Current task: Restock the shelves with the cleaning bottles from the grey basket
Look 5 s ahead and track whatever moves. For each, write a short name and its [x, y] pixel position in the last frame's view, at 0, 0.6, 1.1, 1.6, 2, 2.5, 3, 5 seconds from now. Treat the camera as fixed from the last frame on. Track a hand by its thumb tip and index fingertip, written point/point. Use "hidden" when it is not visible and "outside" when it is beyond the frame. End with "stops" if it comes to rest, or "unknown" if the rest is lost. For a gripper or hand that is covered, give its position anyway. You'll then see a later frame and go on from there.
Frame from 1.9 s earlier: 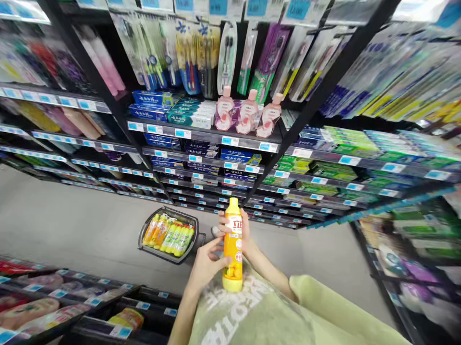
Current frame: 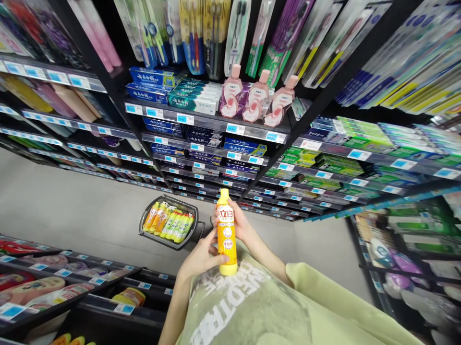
orange dish soap bottle with yellow cap: [226, 234] [226, 234] [227, 234] [227, 234] [225, 233] [226, 233] [225, 222] [225, 232]
left hand: [228, 259]/[222, 227] [228, 261]/[221, 228] [228, 261]/[221, 228] [228, 260]/[221, 227] [227, 260]/[221, 228] [228, 251]/[222, 225] [225, 242]/[224, 224] [222, 255]/[237, 239]
right hand: [226, 198]/[217, 206] [223, 205]/[218, 207] [225, 200]/[218, 207] [230, 195]/[219, 206] [228, 195]/[219, 206] [230, 195]/[221, 204] [238, 193]/[224, 193] [231, 200]/[225, 205]

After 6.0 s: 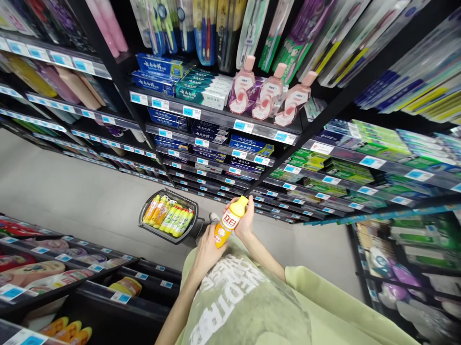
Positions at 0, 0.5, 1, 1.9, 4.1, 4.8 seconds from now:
orange dish soap bottle with yellow cap: [229, 221] [209, 216] [199, 220] [138, 287] hidden outside
left hand: [226, 243]/[221, 229] [218, 237]/[212, 225] [214, 227]/[207, 213] [150, 288]/[135, 305] unknown
right hand: [249, 194]/[233, 204] [217, 189]/[213, 202] [198, 203]/[203, 212] [220, 238]/[223, 236] stops

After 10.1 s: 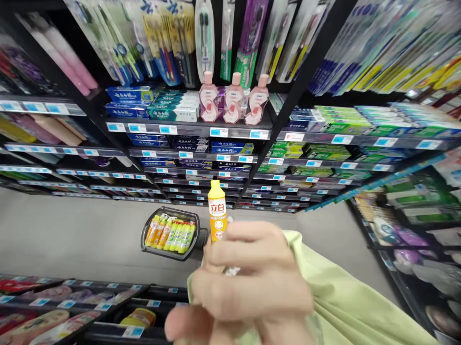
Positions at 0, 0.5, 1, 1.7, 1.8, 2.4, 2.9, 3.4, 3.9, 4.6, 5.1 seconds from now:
orange dish soap bottle with yellow cap: hidden hidden [216, 219] [229, 229] [229, 230] [231, 234] stops

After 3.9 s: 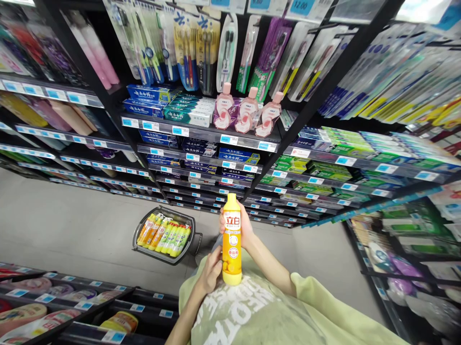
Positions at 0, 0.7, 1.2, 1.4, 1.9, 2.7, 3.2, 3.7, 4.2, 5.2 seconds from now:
orange dish soap bottle with yellow cap: [232, 240] [231, 240] [232, 240] [232, 240] [232, 240] [232, 240] [232, 239] [233, 239] [225, 227] [230, 230]
right hand: [235, 199]/[223, 212] [235, 198]/[224, 212] [235, 198]/[224, 212] [234, 199]/[224, 213] [233, 200]/[223, 212] [234, 199]/[223, 212] [233, 201]/[224, 211] [238, 201]/[230, 212] [225, 206]/[225, 207] unknown

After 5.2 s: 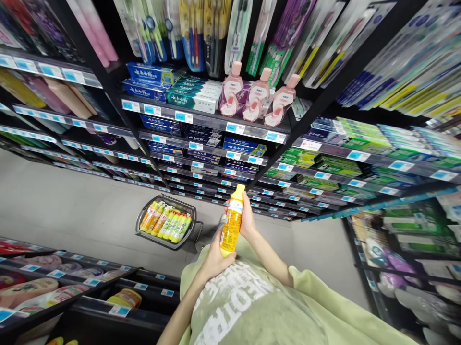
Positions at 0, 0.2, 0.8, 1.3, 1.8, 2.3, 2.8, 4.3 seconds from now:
orange dish soap bottle with yellow cap: [232, 221] [235, 224] [232, 230] [232, 230] [233, 230] [233, 230] [233, 230] [219, 200]
left hand: [235, 254]/[230, 228] [236, 256]/[232, 227] [223, 242]/[233, 232] [225, 242]/[237, 238] [226, 244]/[237, 240] [226, 243]/[237, 240] [226, 242]/[236, 240] [231, 215]/[224, 212]

